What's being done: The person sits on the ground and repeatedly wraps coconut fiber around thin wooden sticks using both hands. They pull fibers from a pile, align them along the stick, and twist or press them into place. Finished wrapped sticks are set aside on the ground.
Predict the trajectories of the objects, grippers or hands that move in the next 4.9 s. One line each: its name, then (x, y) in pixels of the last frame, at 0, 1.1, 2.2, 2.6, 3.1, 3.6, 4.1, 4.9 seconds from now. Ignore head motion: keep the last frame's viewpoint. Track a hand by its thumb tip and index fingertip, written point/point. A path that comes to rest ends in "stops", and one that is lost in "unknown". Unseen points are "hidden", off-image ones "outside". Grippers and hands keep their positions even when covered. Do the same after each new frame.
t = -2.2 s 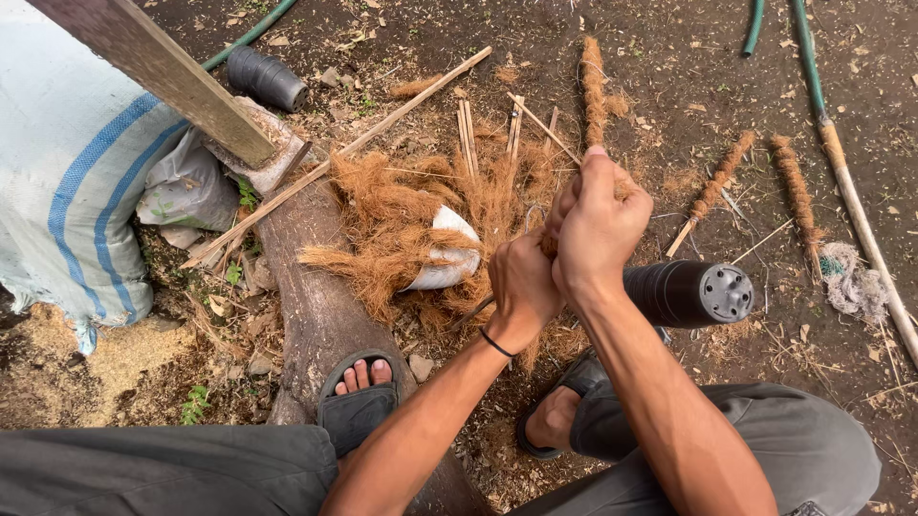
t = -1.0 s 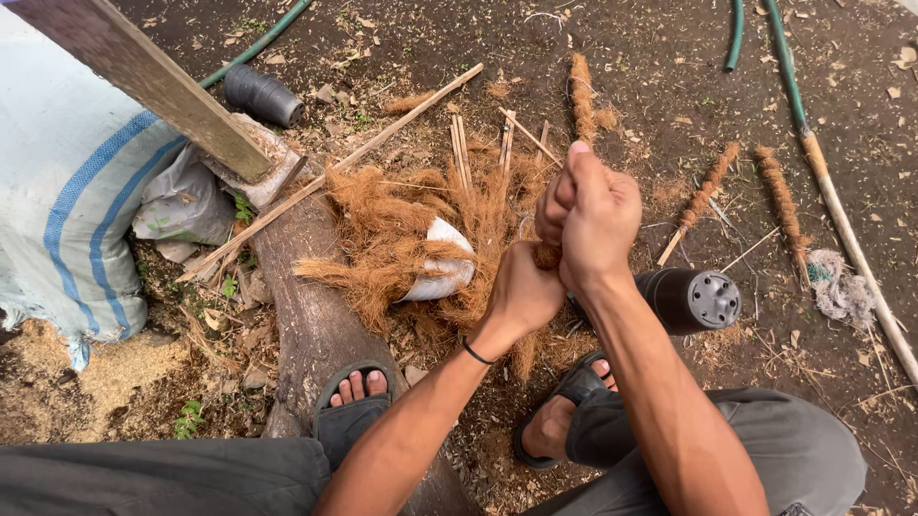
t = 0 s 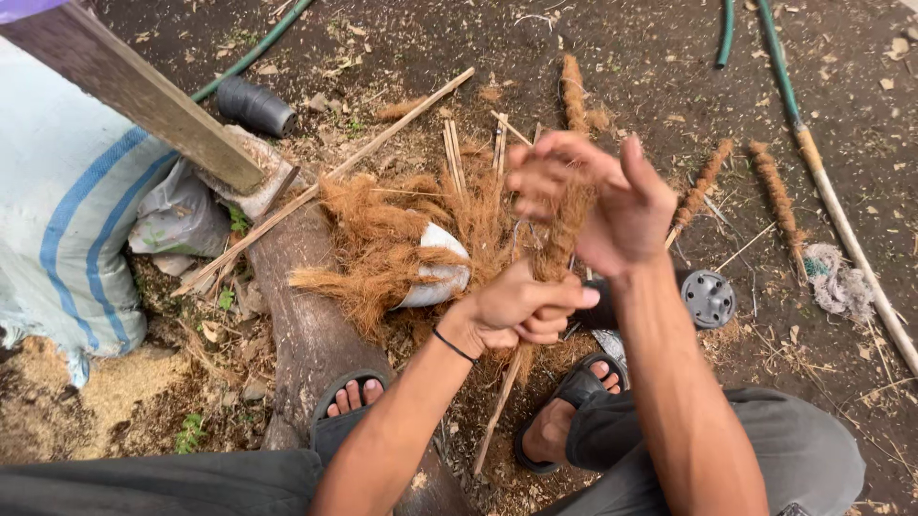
wooden stick wrapped in coconut fiber: (549, 268) (543, 249) (573, 268) (559, 254) (548, 242) (494, 229) (448, 213) (495, 180)
left hand: (587, 293)/(544, 302) (560, 258)/(557, 268) (603, 300)/(599, 288) (574, 267)/(563, 277) (550, 256)/(548, 239) (531, 219)/(523, 234) (463, 166)/(446, 192) (395, 157)/(458, 160)
right hand: (584, 154)/(600, 201) (557, 137)/(552, 182) (559, 173)/(593, 218) (558, 160)/(581, 205) (580, 162)/(576, 198) (572, 192)/(553, 181) (506, 286)/(513, 326) (521, 266)/(517, 276)

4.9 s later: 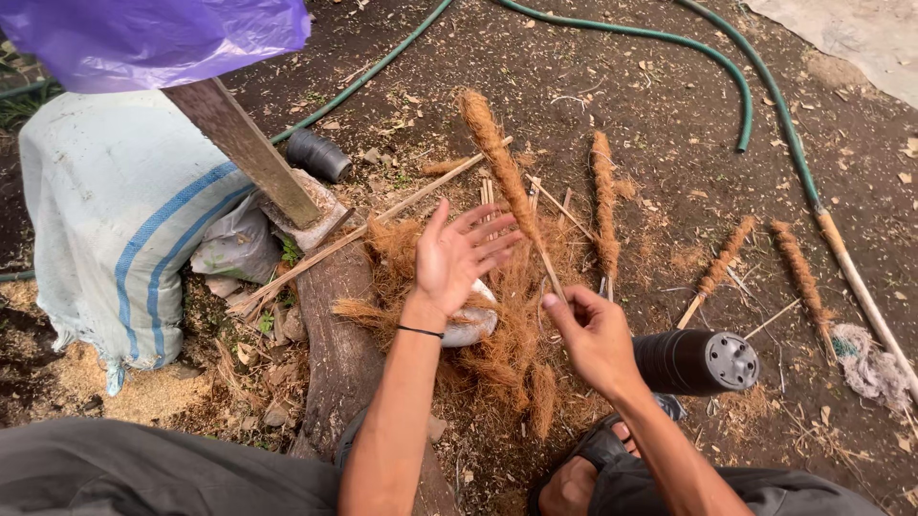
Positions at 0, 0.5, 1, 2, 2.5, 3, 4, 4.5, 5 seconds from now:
wooden stick wrapped in coconut fiber: (528, 222) (603, 192) (616, 193) (672, 161) (671, 174) (662, 163) (706, 171) (776, 171) (837, 173)
tuft of loose coconut fiber: hidden hidden (436, 279) (530, 205) (476, 171) (446, 166) (527, 240) (399, 201) (327, 205)
left hand: (443, 197)/(497, 203) (415, 227)/(424, 224) (452, 271)/(453, 265) (501, 243)/(503, 232) (446, 210)/(450, 211) (432, 210)/(429, 208) (479, 225)/(479, 222) (384, 207)/(383, 211) (319, 214)/(322, 216)
right hand: (548, 300)/(544, 310) (617, 267)/(598, 276) (632, 257)/(615, 268) (626, 249)/(633, 245) (610, 262)/(630, 245) (632, 247)/(646, 240) (623, 243)/(650, 249) (683, 221)/(708, 230) (746, 206)/(756, 214)

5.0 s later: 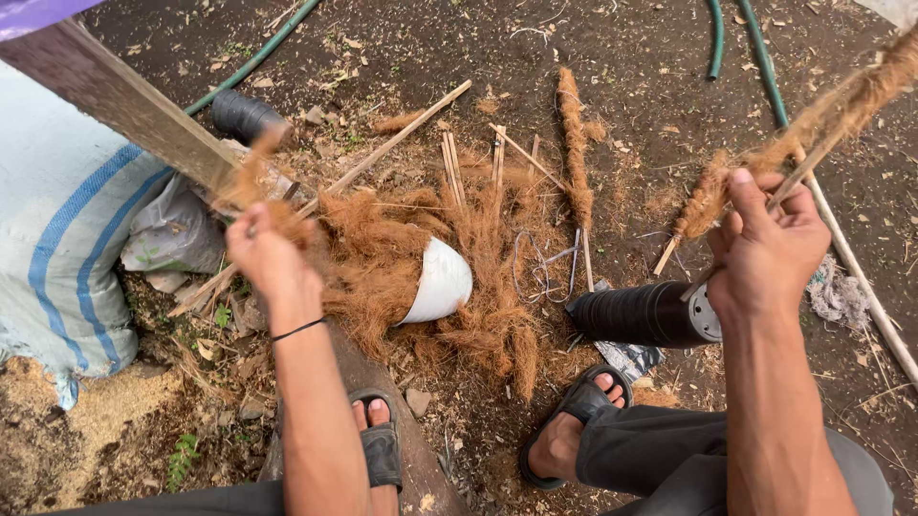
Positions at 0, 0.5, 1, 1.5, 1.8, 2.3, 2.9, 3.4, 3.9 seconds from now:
wooden stick wrapped in coconut fiber: (846, 122) (715, 148) (593, 173) (549, 204) (582, 156) (522, 165) (524, 176) (548, 161) (525, 185)
tuft of loose coconut fiber: (265, 193) (449, 195) (459, 209) (413, 197) (500, 196) (509, 217) (497, 228) (475, 241) (501, 250)
left hand: (257, 205)/(262, 206) (441, 207)/(453, 209) (470, 222)/(477, 224) (418, 204)/(411, 200) (485, 220)/(490, 194) (496, 236)/(514, 221) (484, 253)/(499, 208) (454, 209)/(461, 197) (492, 223)/(474, 182)
right hand: (740, 164)/(752, 173) (616, 218)/(650, 226) (526, 265)/(563, 267) (480, 301)/(516, 308) (581, 232)/(561, 242) (577, 232)/(550, 215) (562, 253)/(543, 247) (536, 274)/(546, 246) (547, 278)/(545, 256)

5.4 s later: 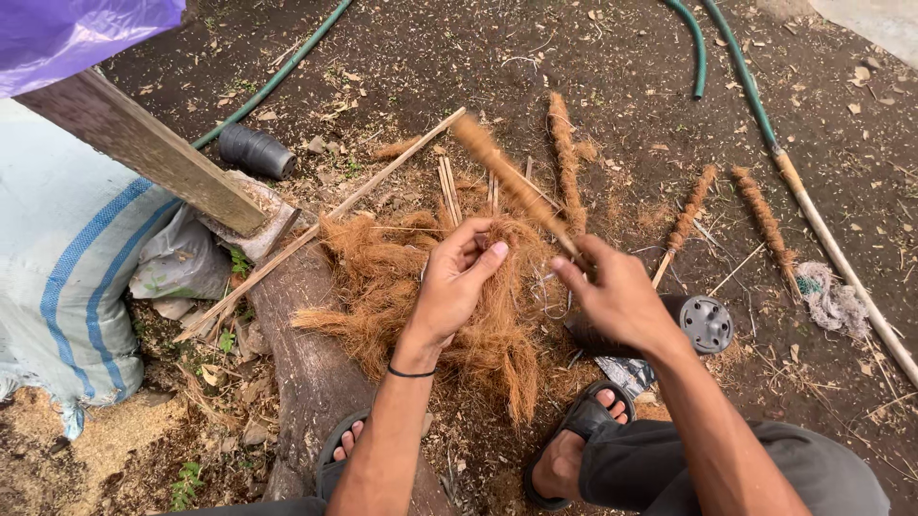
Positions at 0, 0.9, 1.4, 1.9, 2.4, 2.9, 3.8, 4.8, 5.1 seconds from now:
wooden stick wrapped in coconut fiber: (536, 208) (522, 225) (578, 204) (765, 173) (774, 188) (782, 201) (593, 175) (513, 202) (521, 222)
tuft of loose coconut fiber: (502, 258) (439, 230) (472, 249) (460, 259) (437, 251) (327, 244) (453, 229) (466, 262) (419, 230)
left hand: (505, 250)/(512, 229) (420, 211)/(425, 190) (446, 230)/(458, 227) (463, 247)/(466, 244) (442, 239)/(444, 223) (311, 217)/(309, 206) (430, 228)/(436, 221) (473, 252)/(474, 243) (409, 223)/(412, 217)
right hand: (555, 266)/(566, 269) (556, 274)/(561, 268) (554, 258)/(554, 261) (698, 184)/(707, 190) (788, 205)/(762, 205) (791, 198)/(768, 192) (599, 249)/(632, 257) (507, 291)/(502, 256) (535, 292)/(532, 299)

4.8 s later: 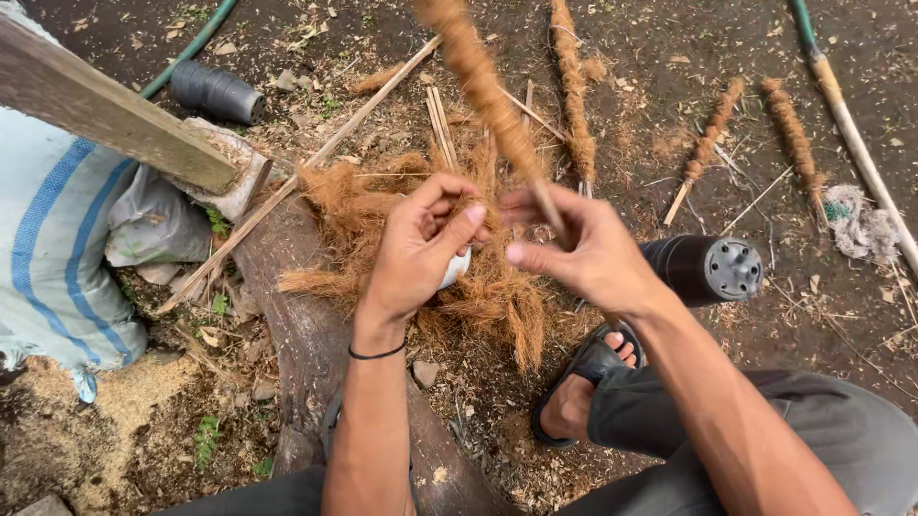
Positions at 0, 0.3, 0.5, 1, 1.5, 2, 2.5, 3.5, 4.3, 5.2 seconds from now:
wooden stick wrapped in coconut fiber: (519, 151) (529, 172) (577, 147) (647, 119) (604, 137) (765, 89) (694, 111) (563, 143) (484, 177) (512, 193)
tuft of loose coconut fiber: (466, 222) (411, 187) (410, 203) (437, 223) (439, 213) (391, 207) (479, 217) (534, 222) (492, 192) (505, 208)
left hand: (473, 210)/(475, 200) (399, 179)/(403, 171) (408, 191)/(408, 186) (457, 216)/(460, 217) (463, 217)/(461, 222) (377, 194)/(379, 207) (464, 215)/(473, 206) (530, 234)/(537, 223) (502, 201)/(485, 190) (514, 218)/(505, 195)
right hand: (513, 255)/(507, 214) (545, 253)/(541, 261) (582, 230)/(577, 239) (626, 195)/(624, 216) (588, 195)/(594, 232) (720, 148)/(707, 177) (657, 170)/(653, 152) (563, 218)/(565, 221) (534, 238)/(543, 211) (543, 232)/(535, 189)

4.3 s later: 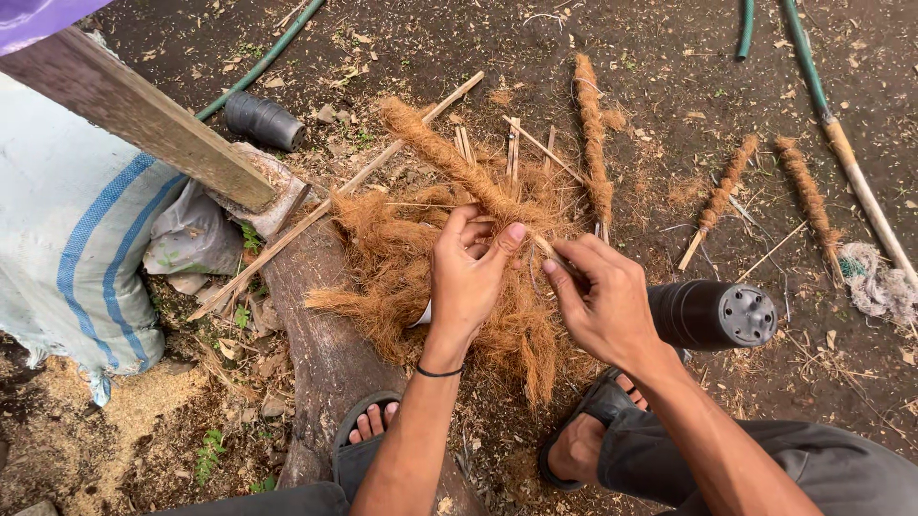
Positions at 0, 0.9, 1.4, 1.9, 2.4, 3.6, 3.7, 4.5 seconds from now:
wooden stick wrapped in coconut fiber: (502, 205) (528, 221) (525, 217) (543, 211) (543, 219) (490, 210) (488, 210) (512, 226)
tuft of loose coconut fiber: (509, 219) (521, 235) (520, 239) (539, 243) (542, 253) (495, 228) (497, 229) (523, 253)
left hand: (519, 228)/(502, 217) (529, 244)/(521, 222) (530, 242)/(521, 240) (543, 249)/(540, 238) (539, 256)/(537, 241) (502, 235)/(495, 214) (507, 236)/(501, 216) (530, 256)/(536, 232)
right hand: (548, 264)/(557, 239) (557, 259)/(550, 218) (553, 262)/(548, 229) (564, 247)/(562, 245) (575, 245)/(561, 261) (543, 260)/(543, 259) (539, 263)/(548, 243) (545, 252)/(531, 278)

